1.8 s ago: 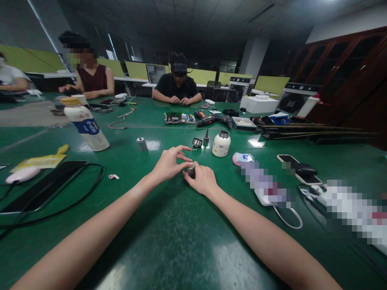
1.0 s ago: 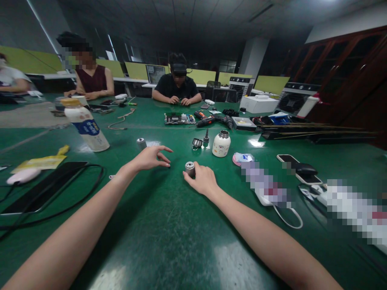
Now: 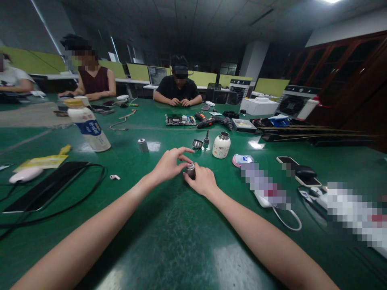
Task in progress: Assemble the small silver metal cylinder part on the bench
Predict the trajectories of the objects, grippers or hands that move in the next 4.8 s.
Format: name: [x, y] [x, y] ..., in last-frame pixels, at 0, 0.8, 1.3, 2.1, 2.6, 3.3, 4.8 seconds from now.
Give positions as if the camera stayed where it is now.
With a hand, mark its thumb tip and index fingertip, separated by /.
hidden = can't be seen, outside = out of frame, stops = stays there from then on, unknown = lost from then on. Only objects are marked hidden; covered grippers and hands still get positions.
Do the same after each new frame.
left hand: [190, 165]/[195, 153] [192, 165]/[194, 152] [176, 159]/[176, 151] [185, 162]/[187, 153] [190, 164]/[193, 156] [188, 148]/[190, 150] [192, 163]/[193, 148]

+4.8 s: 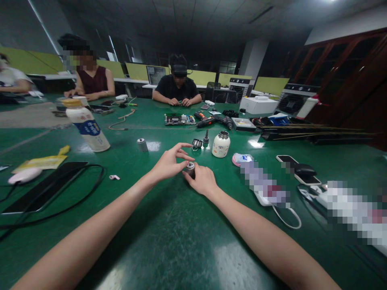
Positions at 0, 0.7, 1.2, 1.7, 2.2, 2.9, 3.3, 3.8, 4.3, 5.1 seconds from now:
left hand: [191, 162]/[193, 147] [190, 163]/[192, 145] [191, 164]/[193, 148] [190, 160]/[190, 146] [190, 163]/[193, 153] [192, 157]/[192, 153] [192, 166]/[193, 153] [179, 164]/[179, 154] [177, 167]/[176, 159] [192, 166]/[195, 158]

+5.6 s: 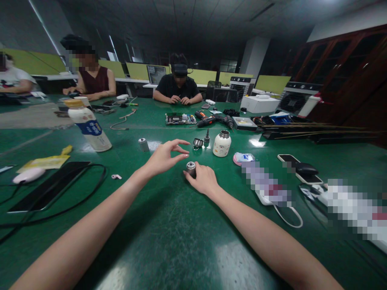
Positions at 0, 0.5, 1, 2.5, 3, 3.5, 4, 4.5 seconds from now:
left hand: [189, 157]/[190, 145] [186, 156]/[188, 146] [176, 167]/[177, 156] [185, 155]/[183, 147] [177, 164]/[176, 157] [192, 163]/[192, 155] [195, 160]/[190, 152] [194, 164]/[194, 151]

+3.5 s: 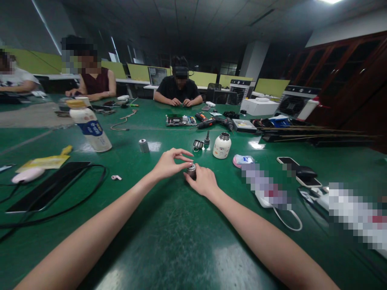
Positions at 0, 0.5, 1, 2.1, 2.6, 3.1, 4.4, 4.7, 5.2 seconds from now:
left hand: [192, 165]/[192, 157] [195, 162]/[190, 154] [194, 166]/[194, 152] [193, 166]/[196, 149] [181, 165]/[178, 151] [180, 166]/[179, 153] [194, 165]/[193, 153] [197, 165]/[196, 155] [192, 166]/[193, 153]

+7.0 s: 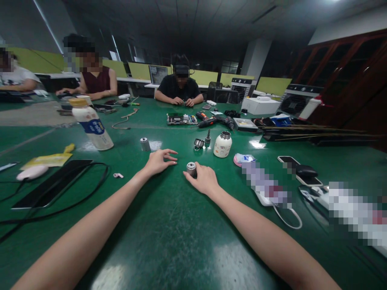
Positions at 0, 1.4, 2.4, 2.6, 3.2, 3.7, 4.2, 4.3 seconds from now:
left hand: [179, 163]/[179, 154] [194, 165]/[195, 155] [194, 163]/[197, 154] [197, 163]/[194, 155] [195, 160]/[195, 157] [196, 166]/[196, 156] [198, 165]/[194, 158] [199, 165]/[195, 160]

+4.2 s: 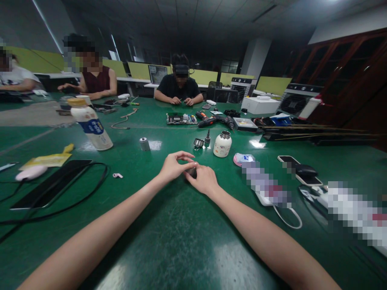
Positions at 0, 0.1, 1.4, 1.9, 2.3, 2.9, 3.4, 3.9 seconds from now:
left hand: [198, 165]/[194, 158] [198, 165]/[195, 160] [195, 166]/[195, 159] [196, 165]/[193, 157] [197, 165]/[191, 160] [195, 165]/[194, 156] [194, 164]/[194, 157] [193, 158]/[187, 151]

